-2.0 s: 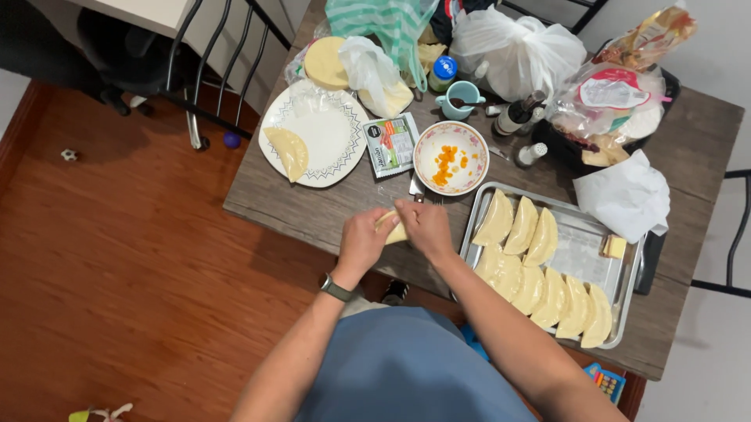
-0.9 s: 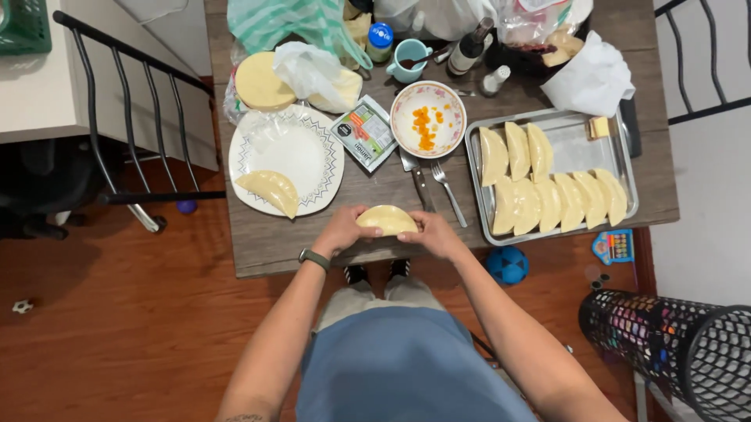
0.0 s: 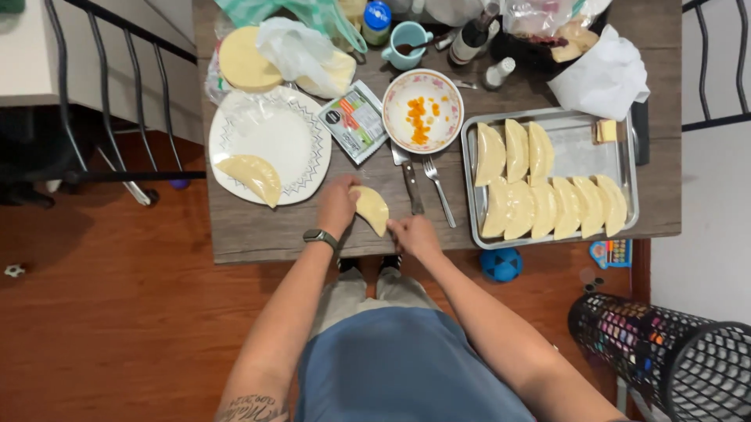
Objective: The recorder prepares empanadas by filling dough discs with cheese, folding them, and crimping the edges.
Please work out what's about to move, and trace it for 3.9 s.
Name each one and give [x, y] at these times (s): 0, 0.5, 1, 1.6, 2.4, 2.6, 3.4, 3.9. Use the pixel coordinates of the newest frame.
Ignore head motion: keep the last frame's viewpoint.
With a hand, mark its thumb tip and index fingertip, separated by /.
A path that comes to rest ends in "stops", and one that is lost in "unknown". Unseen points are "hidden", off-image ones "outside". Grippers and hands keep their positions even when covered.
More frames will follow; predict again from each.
folded half-moon empanada: [371, 209] [366, 199] [368, 202] [368, 202] [362, 206] stops
metal fork: [439, 190] [438, 186] [414, 230] [406, 240] [391, 243] [380, 244] [370, 231] [372, 225]
left hand: [360, 195]/[358, 187] [381, 213]/[376, 192] [398, 217]/[392, 221] [389, 221]/[384, 232] [375, 225]/[366, 233] [376, 224]/[367, 234] [366, 204]/[331, 195] [367, 206]/[333, 194]
right hand: [392, 224]/[397, 240] [436, 197]/[441, 192] [413, 226]/[414, 227] [403, 232]/[405, 234] [406, 248]/[393, 230] [397, 268]/[383, 233] [383, 232]/[387, 236] [395, 228]/[384, 226]

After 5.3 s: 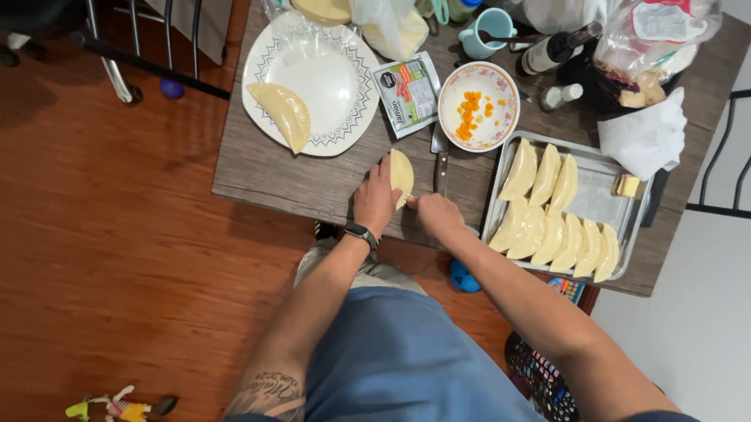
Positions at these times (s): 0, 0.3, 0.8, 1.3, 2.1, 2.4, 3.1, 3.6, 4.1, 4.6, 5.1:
folded half-moon empanada: [400, 177] [402, 173] [401, 173] [402, 179] [397, 177] [393, 187] [385, 188] [379, 179] [380, 181] [390, 188] [404, 182]
metal fork: [412, 200] [410, 200] [413, 196] [416, 192] [416, 193] [416, 193] [417, 195] [413, 183] [414, 188] [415, 194] [438, 209]
left hand: [399, 193]/[386, 154] [399, 191]/[398, 161] [399, 190]/[400, 161] [391, 187]/[403, 166] [392, 184]/[403, 168] [389, 189]/[402, 176] [390, 184]/[398, 177] [392, 183]/[397, 177] [395, 186]/[400, 181] [393, 189]/[402, 175] [395, 188]/[400, 174]
right hand: [417, 207]/[408, 206] [422, 204]/[415, 202] [411, 200]/[416, 203] [422, 204]/[410, 195] [417, 194]/[410, 191] [429, 203]/[414, 196] [426, 202]/[415, 197] [421, 187]/[419, 189] [422, 187]/[423, 190] [420, 207]/[411, 197] [443, 220]/[437, 208]

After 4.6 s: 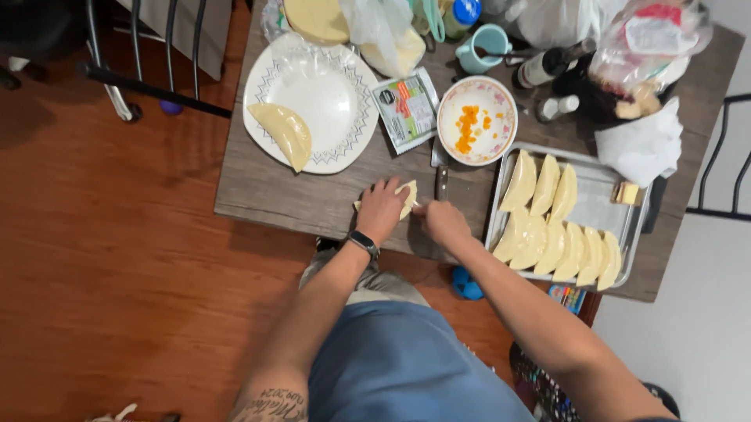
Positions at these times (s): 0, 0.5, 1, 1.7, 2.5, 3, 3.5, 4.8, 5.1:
metal fork: [418, 206] [441, 221] [425, 237] [405, 228] [412, 225] [416, 215] hidden [416, 216] [414, 209]
left hand: [396, 202]/[404, 188] [398, 202]/[403, 188] [397, 218]/[384, 191] [402, 213]/[379, 200] [403, 208]/[378, 191] [405, 203]/[379, 184] [403, 203]/[383, 183] [395, 203]/[406, 184] [395, 203]/[409, 187]
right hand: [423, 219]/[414, 209] [446, 232]/[440, 220] [428, 248]/[419, 235] [409, 246]/[404, 239] [425, 235]/[419, 231] [419, 222]/[418, 223] [417, 224]/[410, 222] [426, 227]/[415, 219] [419, 225]/[410, 216]

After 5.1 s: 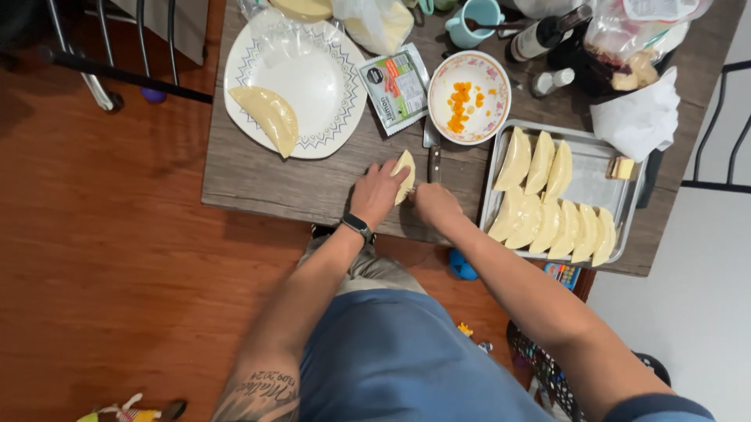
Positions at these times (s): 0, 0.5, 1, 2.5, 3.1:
folded half-moon empanada: [402, 177] [401, 182] [400, 186] [382, 184] [384, 186]
metal fork: [413, 192] [414, 192] [416, 191] hidden [419, 173]
left hand: [395, 186]/[407, 169] [392, 189]/[406, 177] [395, 192]/[404, 186] [394, 188]/[402, 182] [397, 187]/[406, 179]
right hand: [419, 208]/[410, 199] [420, 205]/[413, 198] [423, 202]/[413, 197] [420, 187]/[422, 187] [424, 179]/[425, 178]

